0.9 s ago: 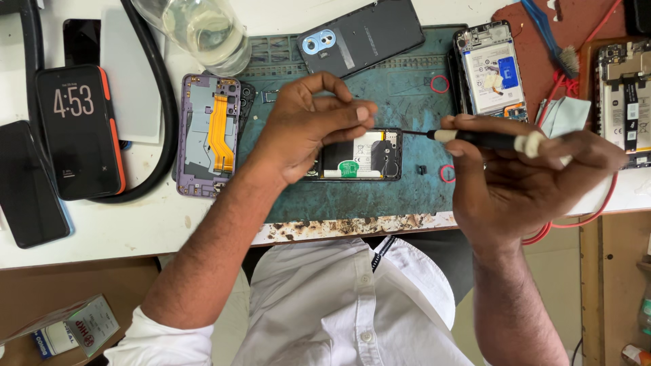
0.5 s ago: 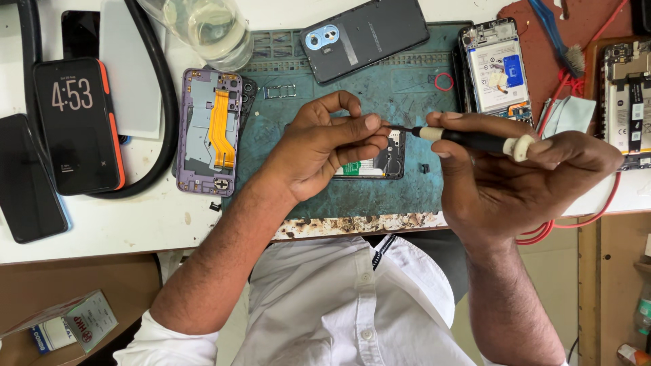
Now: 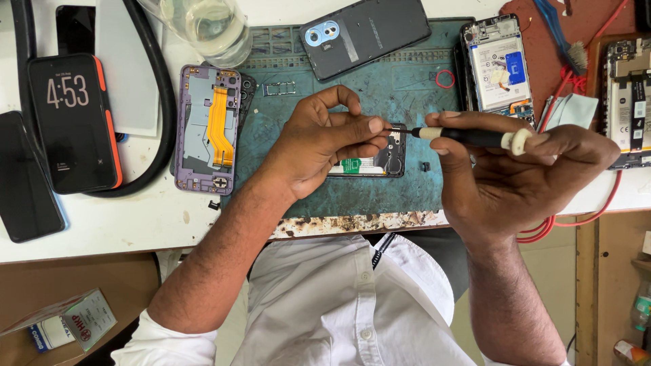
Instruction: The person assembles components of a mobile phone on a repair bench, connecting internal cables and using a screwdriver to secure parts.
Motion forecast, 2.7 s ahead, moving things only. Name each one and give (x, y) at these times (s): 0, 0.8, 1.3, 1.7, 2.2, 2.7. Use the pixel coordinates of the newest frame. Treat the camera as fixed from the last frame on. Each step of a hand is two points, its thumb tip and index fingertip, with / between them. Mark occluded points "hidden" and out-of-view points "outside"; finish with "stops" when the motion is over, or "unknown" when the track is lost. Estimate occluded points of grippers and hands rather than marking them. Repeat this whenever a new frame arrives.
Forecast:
black and cream precision screwdriver: (463, 136) (472, 121) (429, 130) (425, 141) (430, 129) (432, 128)
left hand: (370, 121)/(357, 115) (388, 132)/(378, 130) (378, 146)/(395, 129) (385, 148)/(394, 131) (349, 91)/(355, 73) (379, 100)/(384, 94)
right hand: (442, 134)/(529, 136) (447, 126)/(520, 115) (421, 142)/(460, 128) (412, 145)/(454, 142) (427, 138)/(463, 120) (424, 130)/(461, 116)

